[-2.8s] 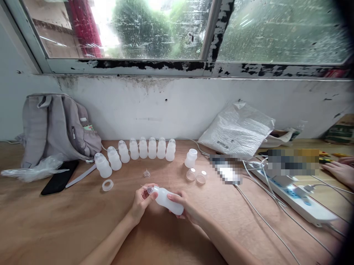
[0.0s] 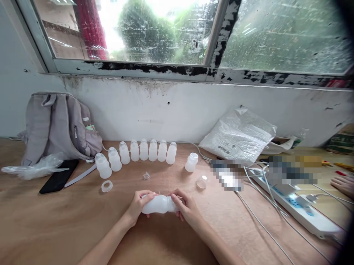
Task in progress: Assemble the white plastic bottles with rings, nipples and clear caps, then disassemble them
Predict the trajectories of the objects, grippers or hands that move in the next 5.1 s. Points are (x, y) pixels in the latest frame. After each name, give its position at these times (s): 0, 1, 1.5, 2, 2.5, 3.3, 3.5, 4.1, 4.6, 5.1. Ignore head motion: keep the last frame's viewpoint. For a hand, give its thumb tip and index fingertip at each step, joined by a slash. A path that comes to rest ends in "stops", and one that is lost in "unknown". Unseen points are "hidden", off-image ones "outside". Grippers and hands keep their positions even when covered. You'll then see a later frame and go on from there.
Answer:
white plastic baby bottle: (157, 205) (160, 211) (161, 214) (160, 215) (162, 202) (178, 157) stops
clear bottle cap: (174, 205) (180, 214) (180, 218) (179, 219) (179, 200) (182, 148) stops
white screw ring: (107, 186) (107, 186) (107, 186) (107, 186) (107, 186) (107, 186) (107, 186) (107, 186) (106, 186) (136, 179)
clear silicone nipple: (147, 176) (147, 176) (147, 176) (147, 176) (147, 176) (147, 176) (147, 176) (147, 176) (147, 176) (158, 178)
left hand: (156, 193)/(160, 196) (157, 195)/(161, 202) (149, 193)/(159, 206) (148, 198)/(158, 208) (149, 194)/(156, 198) (145, 191)/(148, 185) (143, 190)/(146, 184) (137, 187)/(134, 178) (128, 183)/(125, 175) (132, 185)/(134, 176)
right hand: (172, 195)/(170, 201) (176, 189)/(172, 203) (173, 194)/(171, 206) (171, 197)/(172, 208) (183, 184)/(179, 192) (180, 148)/(182, 145) (181, 149)/(182, 146) (181, 150)/(183, 142) (150, 178)/(150, 170) (156, 181)/(156, 177)

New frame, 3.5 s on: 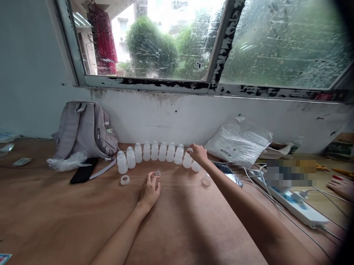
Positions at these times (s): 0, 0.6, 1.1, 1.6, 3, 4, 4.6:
white screw ring: (125, 180) (125, 180) (125, 180) (149, 176) (168, 176) (166, 177) (170, 178)
clear silicone nipple: (158, 173) (158, 173) (158, 173) (169, 175) (171, 175) (168, 177) (170, 178)
left hand: (158, 183)/(159, 178) (152, 181)/(148, 174) (144, 178)/(140, 171) (147, 180)/(148, 172) (171, 180)/(171, 173) (167, 176)/(168, 176) (168, 184)/(171, 178)
right hand: (188, 150)/(189, 148) (188, 151)/(190, 144) (162, 174)/(161, 168) (168, 177)/(167, 173) (173, 172)/(173, 174) (170, 176)/(169, 175) (173, 180)/(174, 178)

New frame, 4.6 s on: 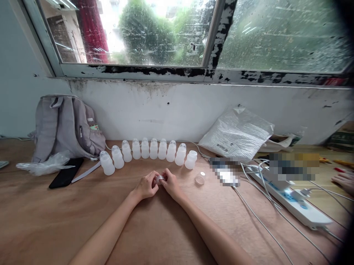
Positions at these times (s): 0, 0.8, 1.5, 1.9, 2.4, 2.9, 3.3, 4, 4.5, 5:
white plastic baby bottle: (191, 160) (191, 160) (191, 160) (191, 160) (190, 161) (173, 170) (156, 174) (155, 176) (158, 175) (159, 174)
white screw ring: (159, 178) (159, 175) (153, 176) (153, 178) (151, 177) (148, 173) (146, 171) stops
clear silicone nipple: (160, 177) (160, 174) (154, 173) (154, 176) (151, 171) (146, 170) hidden hidden hidden hidden
left hand: (156, 185)/(160, 178) (157, 178)/(159, 171) (154, 171)/(156, 171) (159, 178)/(159, 177) (153, 172)/(152, 173) (147, 169)/(149, 169) (145, 168)/(146, 167) (143, 165)/(144, 167) (145, 166)/(145, 168) (145, 167)/(147, 164)
right hand: (163, 180)/(164, 178) (162, 177)/(163, 176) (160, 175)/(160, 177) (162, 173)/(163, 181) (191, 157)/(193, 151) (176, 163)/(177, 155) (157, 181)/(156, 168) (158, 182)/(158, 172) (159, 179)/(159, 169) (158, 177)/(161, 171)

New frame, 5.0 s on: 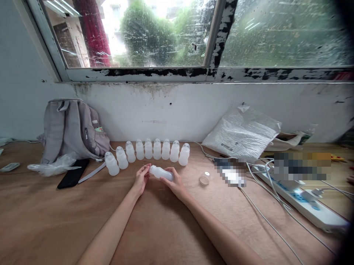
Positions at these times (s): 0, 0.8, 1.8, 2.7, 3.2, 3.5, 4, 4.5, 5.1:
white plastic baby bottle: (163, 174) (163, 173) (164, 173) (154, 178) (157, 183) (160, 179) (162, 177) stops
clear bottle cap: (205, 178) (205, 178) (205, 178) (205, 178) (204, 178) (192, 162) (177, 161) (173, 167) (177, 172)
white screw ring: (153, 170) (153, 170) (155, 167) (149, 168) (156, 175) (161, 173) (169, 170) (168, 171) (172, 174)
clear silicone nipple: hidden hidden (151, 164) (148, 164) (156, 173) (161, 168) (173, 167) (172, 168) hidden
left hand: (149, 167)/(150, 165) (151, 168)/(149, 164) (153, 168)/(154, 164) (157, 165)/(157, 166) (166, 177)/(161, 171) (167, 185)/(160, 176) (164, 181)/(163, 172) (162, 178)/(161, 172) (154, 163)/(161, 169)
right hand: (162, 177)/(165, 172) (163, 176)/(165, 172) (164, 175)/(165, 171) (159, 184)/(158, 174) (205, 175)/(205, 171) (194, 166)/(192, 163) (182, 159)/(180, 156) (177, 162)/(176, 162) (177, 159)/(177, 169)

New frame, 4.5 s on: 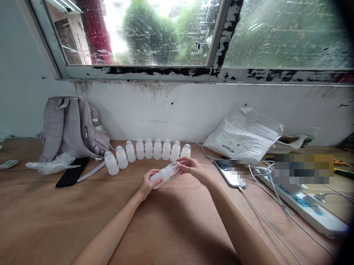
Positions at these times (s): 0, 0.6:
clear bottle cap: (174, 168) (179, 174)
left hand: (162, 179)/(161, 173) (155, 164)/(161, 170)
right hand: (178, 164)/(176, 162) (179, 160)/(178, 170)

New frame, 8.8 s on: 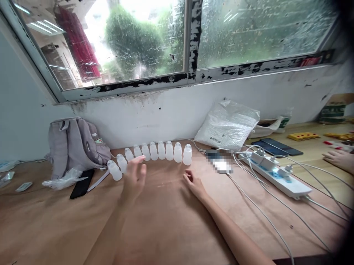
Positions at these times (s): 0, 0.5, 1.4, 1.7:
right hand: (184, 175)/(184, 171) (179, 183)/(177, 178) (210, 168)/(215, 163) (202, 168)/(202, 164)

